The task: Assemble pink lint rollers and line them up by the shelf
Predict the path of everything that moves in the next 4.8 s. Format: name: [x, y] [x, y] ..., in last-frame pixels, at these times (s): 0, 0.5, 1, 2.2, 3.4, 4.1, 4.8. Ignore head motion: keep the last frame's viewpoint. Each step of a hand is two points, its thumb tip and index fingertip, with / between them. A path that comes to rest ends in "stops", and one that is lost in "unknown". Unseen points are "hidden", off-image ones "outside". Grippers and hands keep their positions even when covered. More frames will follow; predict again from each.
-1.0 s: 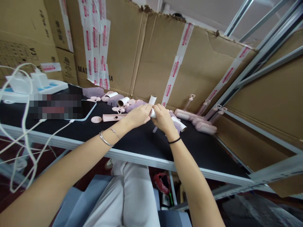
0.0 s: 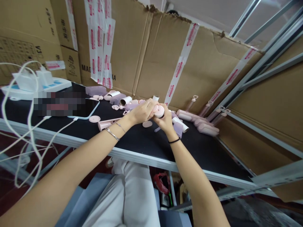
white lint roll: [158, 112] [162, 111] [166, 108] [154, 114] [164, 107] [165, 107] [157, 110]
pink roller frame with heart-tipped handle: [153, 112] [146, 113] [148, 99] [152, 124] stops
left hand: [154, 111]/[157, 106] [149, 104]/[153, 101] [142, 98]/[144, 94] [148, 117]/[154, 109] [152, 117]/[155, 108] [149, 114]/[151, 110] [154, 120]/[155, 109]
right hand: [152, 117]/[155, 109] [156, 113]/[162, 106] [161, 109]/[166, 104] [157, 115]/[153, 109] [167, 105]/[171, 102] [169, 105]/[173, 103] [159, 110]/[163, 102]

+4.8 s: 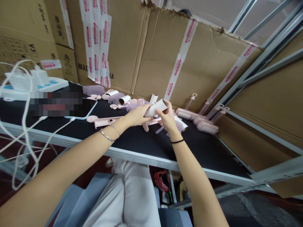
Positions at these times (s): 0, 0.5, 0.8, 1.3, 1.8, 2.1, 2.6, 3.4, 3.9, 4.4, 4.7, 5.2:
white lint roll: [156, 108] [150, 102] [149, 95] [156, 120] [154, 120] stops
pink roller frame with heart-tipped handle: [151, 122] [149, 121] [166, 108] [178, 106] [167, 113] [155, 111] [139, 94] [161, 117] [156, 115] [153, 113] stops
small screwdriver: [159, 130] [159, 130] [159, 130] [159, 130] [159, 130] [159, 130] [156, 130] [192, 99] [163, 123] [160, 122] stops
left hand: [152, 119]/[154, 107] [147, 107]/[145, 98] [147, 104]/[142, 94] [148, 124]/[155, 118] [158, 119]/[157, 110] [152, 115]/[152, 115] [140, 99]/[143, 101] [162, 124]/[158, 127] [156, 118]/[152, 124] [155, 116]/[150, 121] [155, 115]/[149, 122] [153, 115]/[148, 124]
right hand: [158, 108]/[161, 101] [147, 116]/[149, 113] [169, 103]/[172, 101] [187, 106]/[186, 104] [169, 103]/[165, 102] [158, 109]/[156, 108] [157, 125]/[158, 123] [190, 105]/[187, 107] [167, 127]/[167, 128] [164, 124]/[165, 127] [163, 125]/[165, 128] [161, 125]/[165, 127]

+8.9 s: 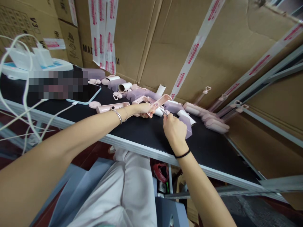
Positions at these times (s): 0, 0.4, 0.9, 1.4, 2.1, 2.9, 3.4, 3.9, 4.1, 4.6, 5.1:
right hand: [166, 117]/[169, 120] [164, 116]/[168, 118] [169, 115]/[172, 119] [167, 115]/[170, 119] [166, 114]/[170, 118] [167, 116]/[172, 121] [167, 116]/[172, 121] [166, 115]/[171, 120] [166, 116]/[171, 119] [167, 115]/[170, 119] [166, 114]/[168, 111]

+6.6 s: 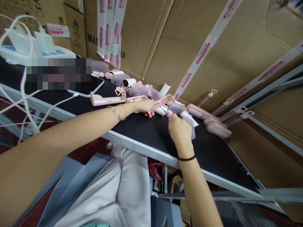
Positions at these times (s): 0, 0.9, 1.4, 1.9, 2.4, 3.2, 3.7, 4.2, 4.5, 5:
right hand: [170, 117]/[172, 120] [166, 116]/[169, 118] [167, 114]/[170, 118] [167, 115]/[170, 118] [166, 115]/[169, 118] [165, 115]/[168, 117] stops

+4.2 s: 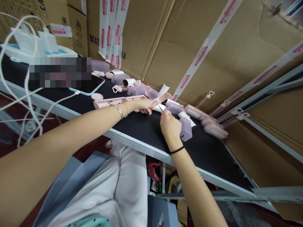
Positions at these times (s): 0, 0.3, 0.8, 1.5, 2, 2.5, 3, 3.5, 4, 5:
small screwdriver: [161, 109] [162, 110] [161, 109] [161, 109] [161, 109] [161, 109] [161, 109] [162, 109] [161, 109] [168, 109]
right hand: [163, 114]/[165, 116] [164, 114]/[166, 116] [163, 114]/[165, 115] [163, 114]/[165, 116] [163, 113]/[165, 116] [163, 113]/[165, 116] [163, 113]/[165, 116] [163, 113]/[165, 116] [163, 114]/[164, 115] [172, 113]/[172, 116]

